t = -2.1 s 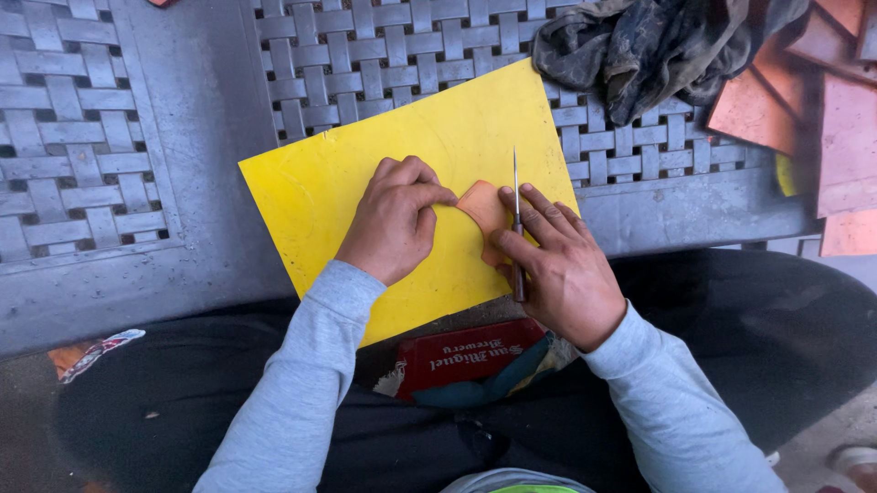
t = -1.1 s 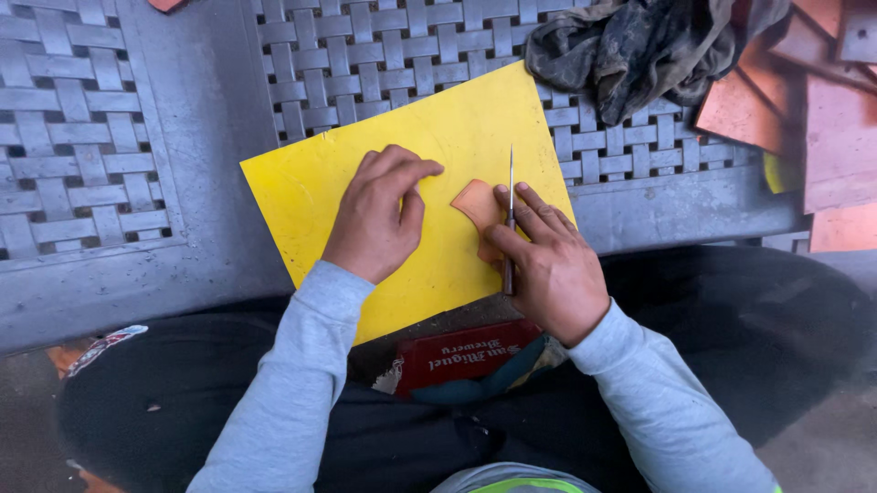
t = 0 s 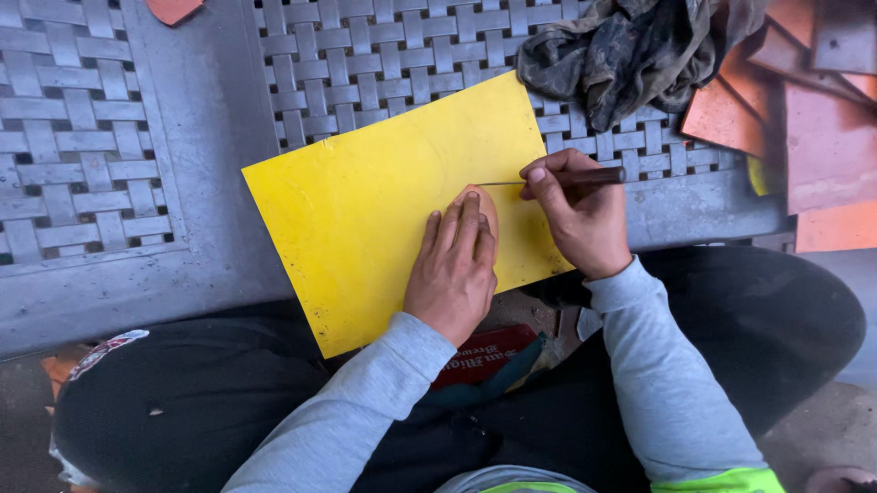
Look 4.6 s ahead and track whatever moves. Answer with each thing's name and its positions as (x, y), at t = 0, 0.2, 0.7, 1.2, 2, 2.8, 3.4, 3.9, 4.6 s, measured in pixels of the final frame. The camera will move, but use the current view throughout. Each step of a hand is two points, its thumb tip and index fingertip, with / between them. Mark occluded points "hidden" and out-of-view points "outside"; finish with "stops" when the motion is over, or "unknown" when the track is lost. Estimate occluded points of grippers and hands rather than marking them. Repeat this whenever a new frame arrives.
awl with dark wooden handle: (555, 179) (557, 171) (555, 166) (563, 182) (613, 303) (482, 135) (484, 135) (482, 127) (525, 263)
left hand: (486, 269)/(479, 222) (486, 271)/(481, 223) (485, 260)/(482, 228) (489, 257)/(485, 223) (489, 253)/(487, 220) (498, 255)/(482, 218) (497, 254)/(483, 218) (501, 253)/(483, 223) (499, 255)/(449, 161)
right hand: (535, 170)/(532, 177) (539, 160)/(535, 169) (532, 158)/(530, 168) (537, 168)/(535, 183) (576, 270)/(565, 277) (458, 143)/(476, 146) (460, 145)/(469, 151) (468, 141)/(481, 141) (517, 267)/(512, 247)

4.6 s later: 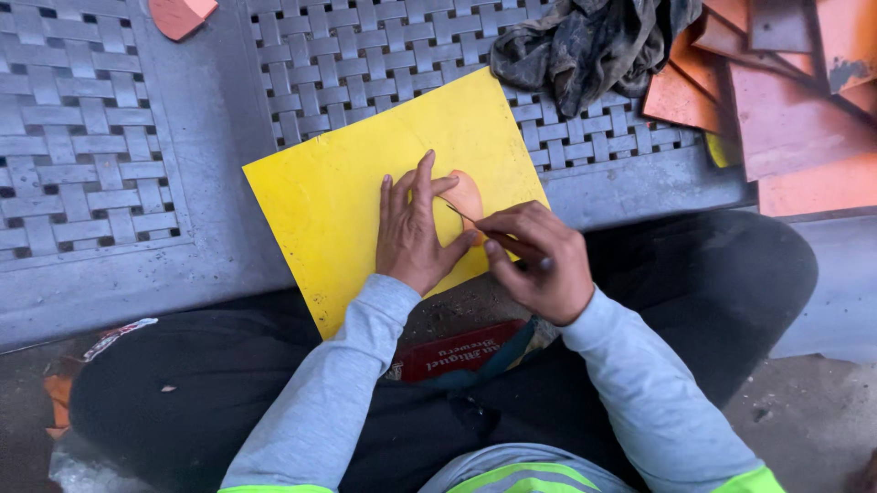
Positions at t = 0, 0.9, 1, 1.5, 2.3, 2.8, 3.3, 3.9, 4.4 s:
awl with dark wooden handle: (500, 238) (473, 232) (469, 231) (460, 251) (501, 228) (501, 224) (498, 226) (519, 204) (480, 182)
left hand: (480, 240)/(426, 152) (470, 239)/(437, 163) (470, 238)/(439, 163) (455, 238)/(442, 163) (434, 219)/(462, 199) (435, 222)/(462, 199) (436, 224)/(460, 198) (465, 242)/(455, 183) (468, 243)/(455, 187)
right hand: (494, 243)/(487, 224) (458, 234)/(455, 217) (456, 235)/(454, 219) (445, 256)/(461, 254) (486, 255)/(481, 233) (483, 247)/(481, 233) (481, 247)/(478, 233) (502, 200)/(510, 199) (462, 183)/(483, 187)

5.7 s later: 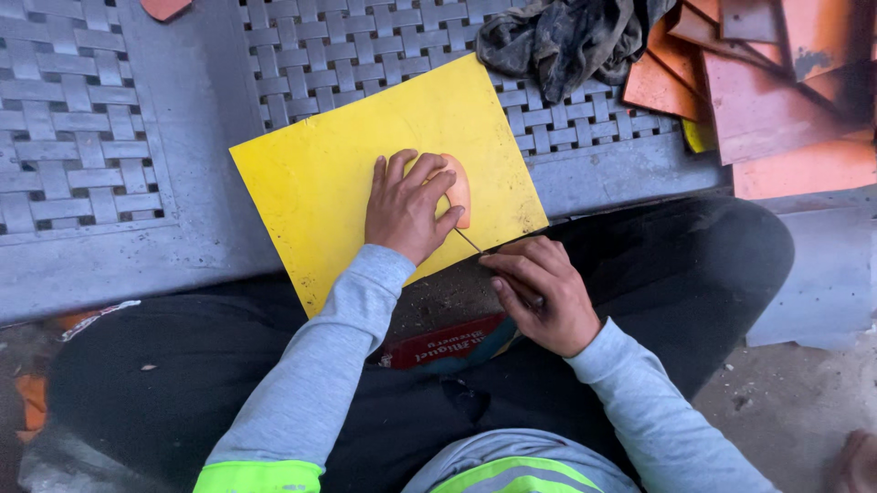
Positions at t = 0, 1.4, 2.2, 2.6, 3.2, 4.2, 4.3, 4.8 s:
awl with dark wooden handle: (502, 270) (546, 229) (543, 211) (569, 204) (539, 197) (502, 179) stops
curved orange template piece: (459, 190) (442, 175) (382, 168) (428, 157) (501, 188) (480, 190) stops
left hand: (457, 215)/(450, 182) (445, 212)/(435, 176) (384, 201)/(365, 165) (407, 152)/(415, 142) (412, 156)/(426, 128) (424, 181)/(453, 167) stops
right hand: (497, 282)/(489, 260) (534, 221)/(526, 200) (536, 228)/(523, 212) (559, 217)/(547, 207) (524, 242)/(519, 203) (494, 234)/(485, 201) (493, 233)/(484, 200) (484, 234)/(480, 203)

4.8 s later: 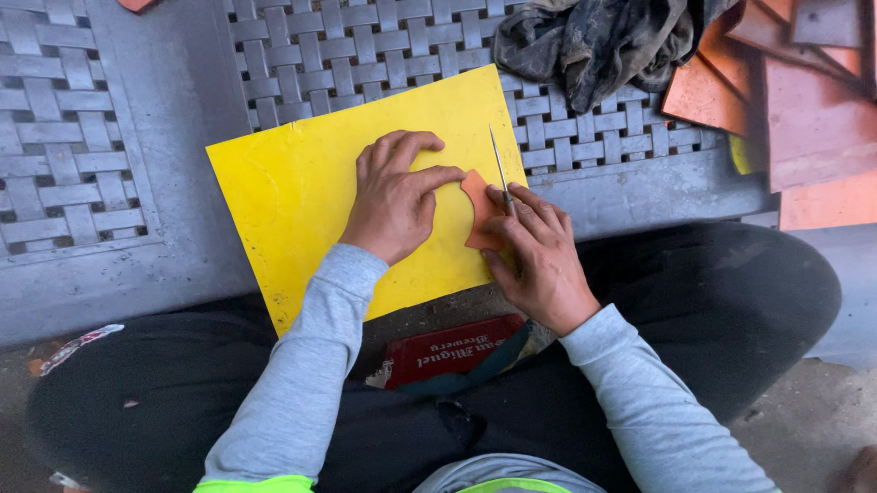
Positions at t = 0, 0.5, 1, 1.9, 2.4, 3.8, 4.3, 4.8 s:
awl with dark wooden handle: (508, 201) (507, 201) (505, 201) (504, 200) (505, 201) (555, 172) (549, 173) (545, 178)
left hand: (424, 197)/(457, 182) (422, 196)/(456, 183) (419, 195)/(453, 174) (418, 190)/(448, 175) (425, 183)/(444, 164) (481, 245)/(477, 199) stops
right hand: (490, 258)/(486, 225) (488, 258)/(486, 227) (488, 258)/(486, 229) (488, 258)/(484, 225) (488, 258)/(488, 213) (556, 159)/(544, 157) (546, 163)/(536, 161) (543, 164)/(531, 171)

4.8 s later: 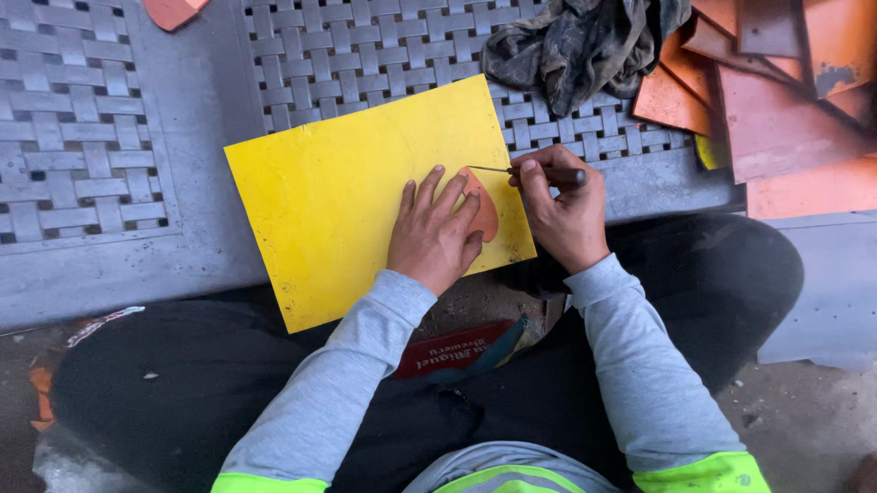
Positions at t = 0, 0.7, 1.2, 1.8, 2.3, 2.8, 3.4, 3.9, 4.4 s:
awl with dark wooden handle: (532, 174) (541, 241) (535, 287) (517, 287) (526, 292) (573, 138) (460, 124) (496, 114) (550, 172)
curved orange template piece: (484, 208) (481, 206) (480, 206) (482, 210) (480, 211) (465, 182) (459, 182) (458, 183) (477, 206)
left hand: (477, 242)/(472, 199) (476, 240)/(472, 200) (474, 237)/(470, 201) (476, 238)/(471, 203) (472, 238)/(474, 201) (496, 233)/(481, 204) (488, 237)/(474, 200) (487, 235)/(475, 199) (480, 236)/(458, 161)
right hand: (529, 162)/(518, 168) (534, 230)/(529, 238) (527, 282)/(520, 274) (509, 284)/(505, 275) (516, 287)/(516, 279) (553, 144)/(561, 135) (449, 124)/(462, 119) (485, 102)/(496, 103) (534, 170)/(537, 166)

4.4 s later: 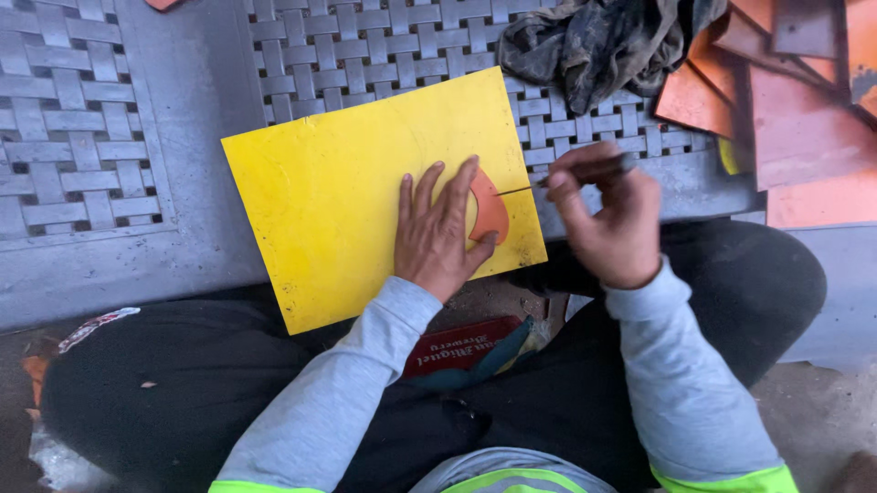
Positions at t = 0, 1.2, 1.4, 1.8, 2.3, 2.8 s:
awl with dark wooden handle: (571, 177) (509, 209) (536, 202) (544, 182) (644, 140) (686, 165)
curved orange template piece: (489, 207) (482, 201) (485, 206) (487, 204) (480, 188) (310, 200)
left hand: (491, 237)/(471, 159) (491, 240)/(460, 162) (489, 239)/(462, 159) (488, 239)/(463, 160) (484, 235)/(471, 197) (289, 212)/(284, 190)
right hand: (555, 173)/(558, 169) (487, 206)/(497, 207) (524, 189)/(530, 196) (527, 180)/(532, 180) (621, 131)/(618, 124) (662, 126)/(658, 111)

